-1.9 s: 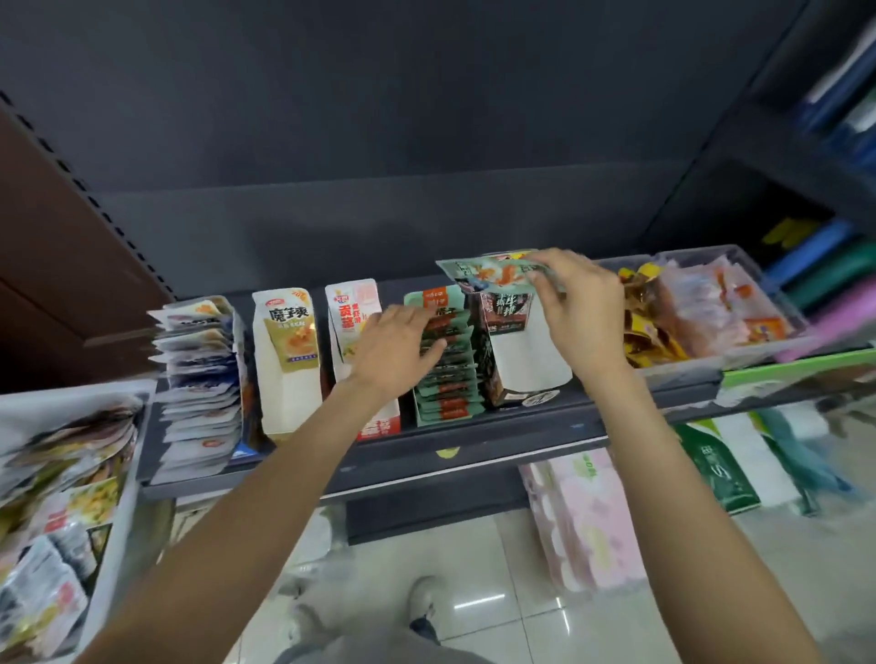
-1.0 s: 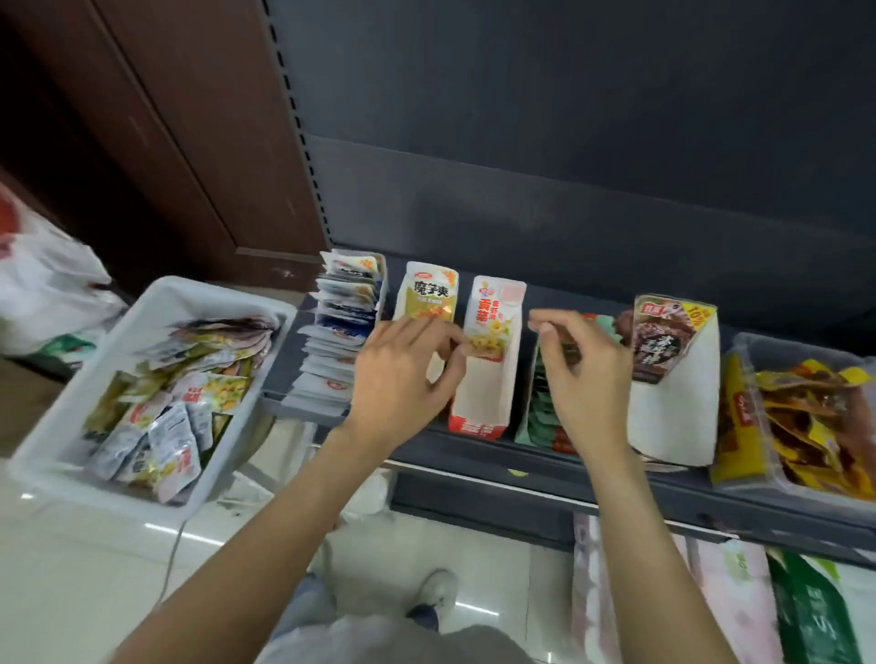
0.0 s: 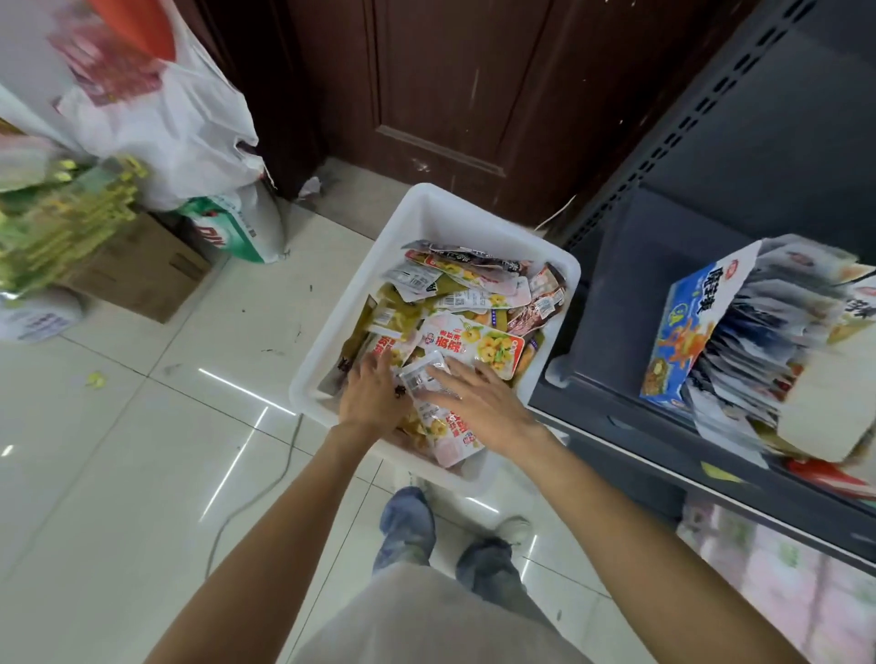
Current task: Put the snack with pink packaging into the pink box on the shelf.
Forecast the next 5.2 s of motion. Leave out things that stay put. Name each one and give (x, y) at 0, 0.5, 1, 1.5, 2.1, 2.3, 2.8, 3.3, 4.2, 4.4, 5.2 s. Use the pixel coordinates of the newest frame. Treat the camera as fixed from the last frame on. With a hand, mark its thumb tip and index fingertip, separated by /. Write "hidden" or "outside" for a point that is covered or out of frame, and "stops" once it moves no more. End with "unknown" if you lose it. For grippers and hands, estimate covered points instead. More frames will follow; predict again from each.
pink snack packet: (472, 344) (499, 346) (561, 353) outside outside outside outside outside hidden hidden hidden
pink snack packet: (389, 350) (411, 365) (436, 306) (734, 374) outside outside outside outside hidden hidden hidden
left hand: (407, 394)/(386, 345) (405, 381)/(387, 340) (432, 330)/(435, 317) (798, 319)/(842, 347) outside outside outside outside outside (679, 443)/(665, 431) (475, 379)/(419, 335)
right hand: (478, 404)/(416, 383) (505, 351)/(506, 346) (584, 356)/(581, 339) outside outside outside outside outside outside (836, 523)/(806, 504) (463, 358)/(473, 309)

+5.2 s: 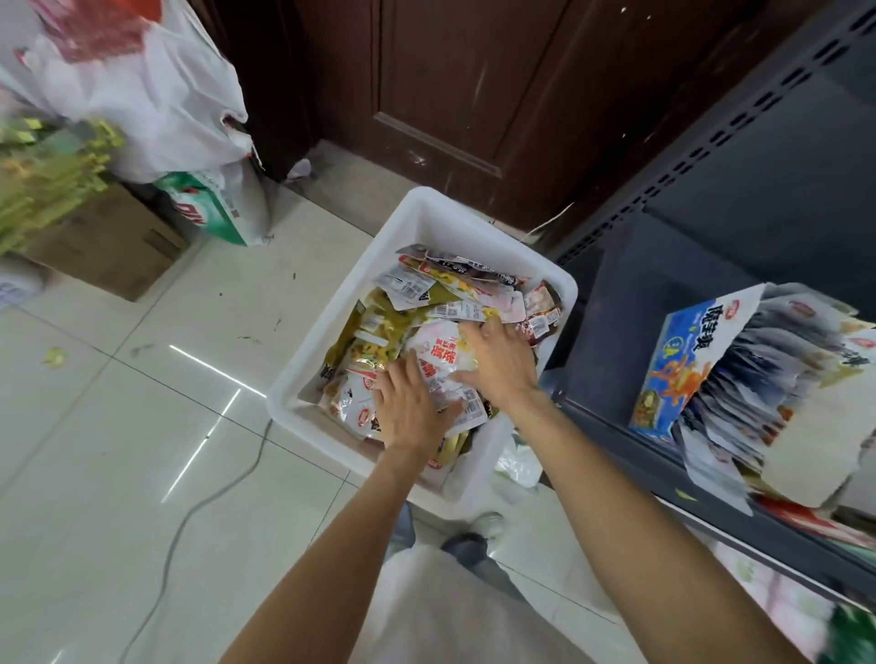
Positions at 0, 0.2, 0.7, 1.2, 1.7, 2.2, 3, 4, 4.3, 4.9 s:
pink snack packet: (449, 350) (486, 351) (546, 374) (560, 402) outside outside hidden hidden hidden hidden
pink snack packet: hidden (434, 357) (424, 363) (394, 357) (761, 441) outside outside hidden hidden hidden
left hand: (463, 395)/(408, 345) (424, 397)/(420, 354) (442, 388)/(425, 357) (373, 343)/(386, 341) (743, 417)/(734, 407) outside outside (399, 399)/(381, 365) (415, 412)/(385, 370) (422, 305)/(412, 276)
right hand: (452, 373)/(465, 323) (478, 377)/(510, 330) (545, 380)/(550, 370) (579, 398)/(570, 415) outside outside outside (481, 333)/(468, 315) (486, 320)/(474, 301) (488, 341)/(476, 324)

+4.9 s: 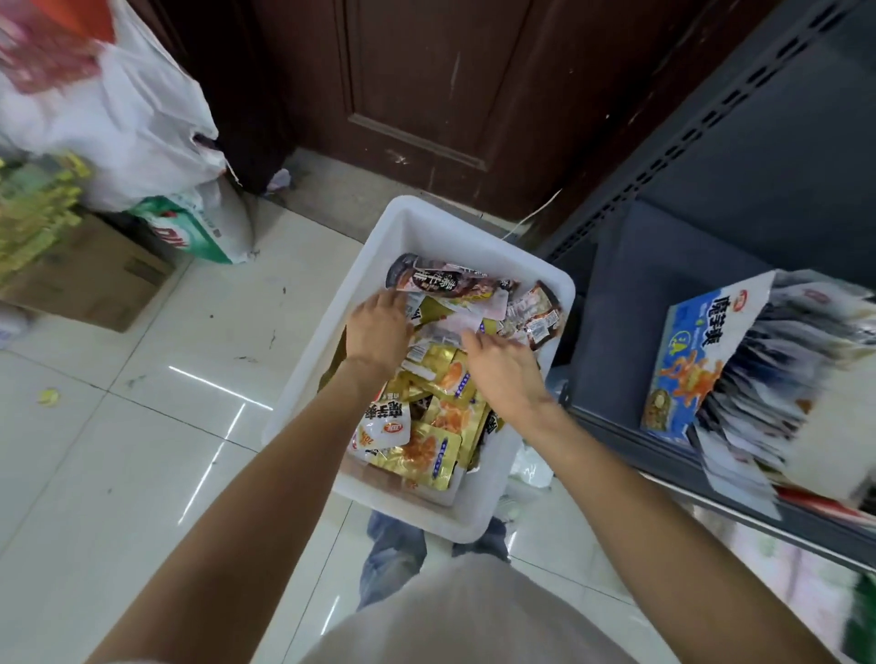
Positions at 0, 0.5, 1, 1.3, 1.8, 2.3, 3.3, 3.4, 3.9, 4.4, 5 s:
pink snack packet: hidden (403, 336) (418, 356) (670, 380) outside outside hidden hidden hidden hidden hidden
pink snack packet: (458, 326) (505, 367) (552, 415) outside outside outside hidden hidden hidden hidden hidden
pink snack packet: hidden hidden hidden hidden hidden hidden hidden hidden hidden (440, 292) (456, 310)
left hand: (416, 319)/(403, 288) (361, 340)/(374, 321) (425, 370)/(424, 351) (675, 396)/(671, 357) outside outside outside outside (470, 424)/(463, 412) (432, 324)/(431, 297) (413, 321)/(420, 291)
right hand: (487, 352)/(473, 334) (527, 359)/(525, 352) (564, 418)/(581, 404) outside outside outside outside outside (617, 454)/(593, 433) (500, 325)/(501, 289) (478, 342)/(473, 342)

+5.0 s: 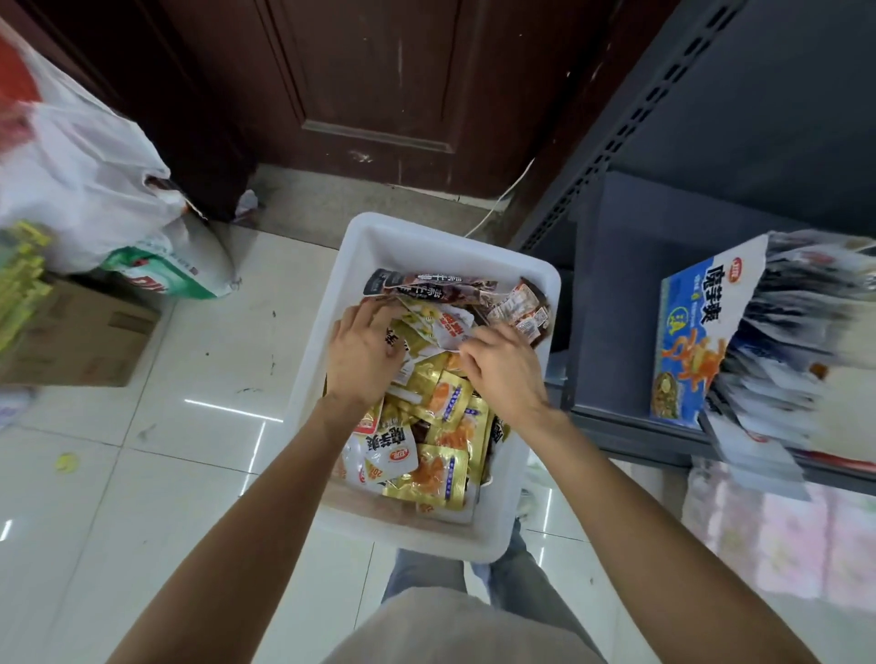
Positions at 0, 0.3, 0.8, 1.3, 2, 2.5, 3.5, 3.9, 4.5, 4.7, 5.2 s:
pink snack packet: (438, 326) (452, 356) (477, 361) (471, 346) (844, 509) outside outside hidden hidden hidden hidden
pink snack packet: hidden hidden (382, 341) (424, 357) (661, 383) outside outside hidden hidden hidden hidden
pink snack packet: hidden hidden hidden hidden hidden hidden hidden hidden (432, 332) (432, 332) (436, 350)
left hand: (397, 343)/(398, 310) (435, 391)/(445, 345) (441, 374)/(450, 367) (430, 361)/(439, 351) (728, 338)/(679, 366) outside outside outside (419, 366)/(408, 339) (409, 362)/(399, 339) (419, 373)/(415, 333)
right hand: (467, 354)/(462, 354) (472, 385)/(452, 376) (463, 401)/(470, 383) (497, 349)/(492, 345) outside outside outside outside (467, 357)/(459, 334) (461, 346)/(447, 328) (467, 374)/(450, 358)

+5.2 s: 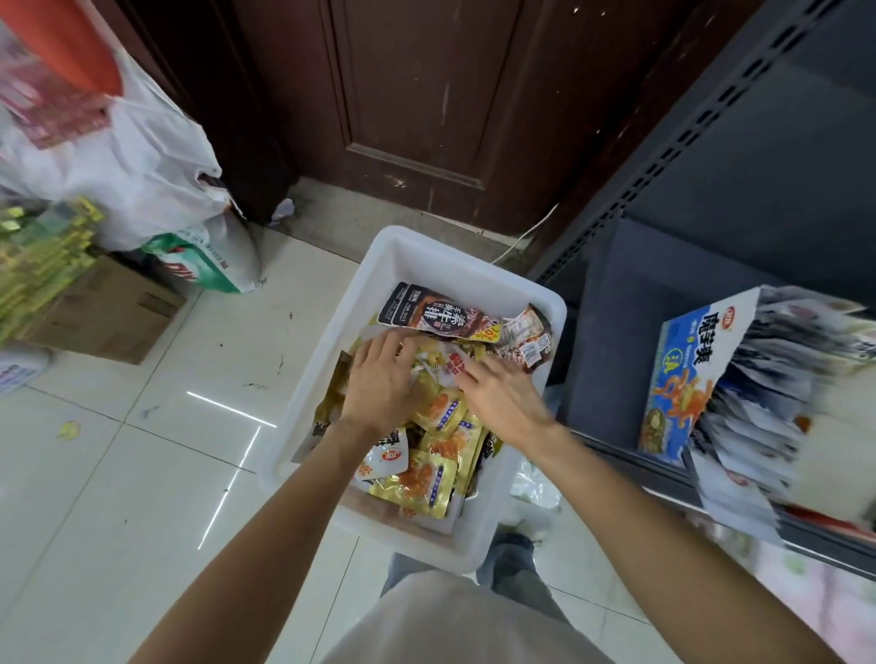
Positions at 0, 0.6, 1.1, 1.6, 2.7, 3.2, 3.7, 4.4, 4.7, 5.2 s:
pink snack packet: (441, 361) (419, 366) (621, 352) outside hidden hidden hidden hidden hidden hidden
dark brown snack packet: (441, 315) (441, 315) (441, 315) (441, 315) (441, 315) (441, 315) (443, 346) (449, 377) (464, 374) (641, 406)
dark brown snack packet: hidden hidden hidden hidden hidden hidden hidden (416, 357) (401, 347) (448, 355)
left hand: (422, 379)/(423, 341) (407, 381)/(416, 387) (652, 410)/(663, 386) outside (434, 444)/(428, 419) (436, 351)/(427, 307) (438, 379)/(429, 347) (430, 376)/(414, 361) (373, 345)/(373, 336) (422, 340)/(433, 343)
right hand: (467, 386)/(453, 369) (489, 366)/(476, 357) (718, 409)/(679, 375) outside (543, 470)/(519, 455) (503, 345)/(505, 309) (488, 371)/(454, 333) (439, 372)/(486, 355) (472, 361)/(513, 331) (661, 395)/(675, 380)

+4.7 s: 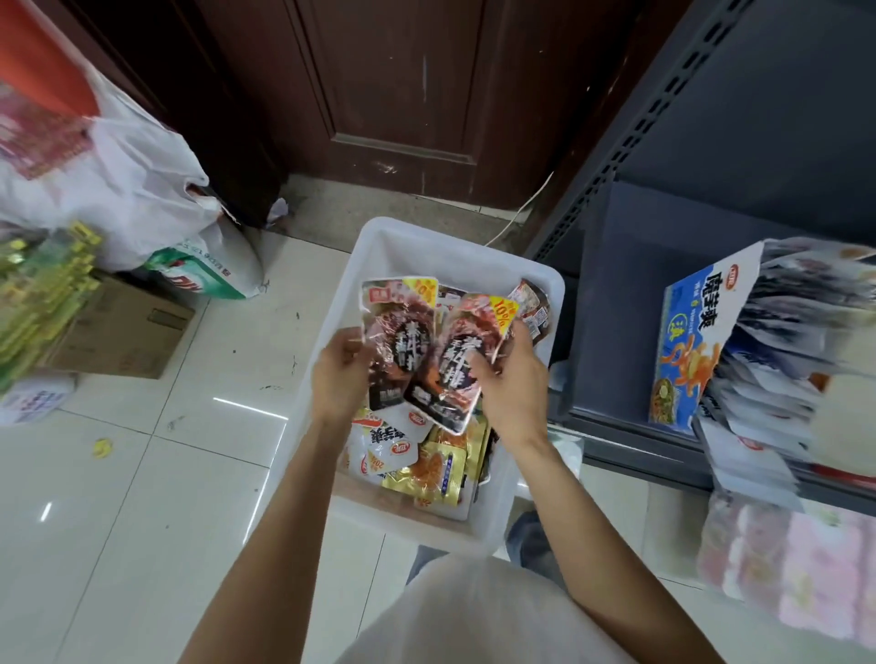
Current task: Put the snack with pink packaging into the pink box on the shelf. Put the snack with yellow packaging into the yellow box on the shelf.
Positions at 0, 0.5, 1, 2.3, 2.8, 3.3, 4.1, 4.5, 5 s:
dark brown snack packet: (463, 361) (642, 386) outside outside outside outside hidden hidden hidden
dark brown snack packet: (398, 341) (440, 346) outside outside outside outside hidden hidden hidden
left hand: (369, 342)/(369, 333) (411, 335)/(423, 335) outside outside outside outside (704, 611)/(697, 585) (405, 480)/(392, 455) (386, 394)/(367, 375)
right hand: (470, 349)/(508, 313) (659, 369)/(671, 353) outside outside outside outside outside/(825, 639) (533, 502)/(511, 489) (440, 392)/(405, 360)

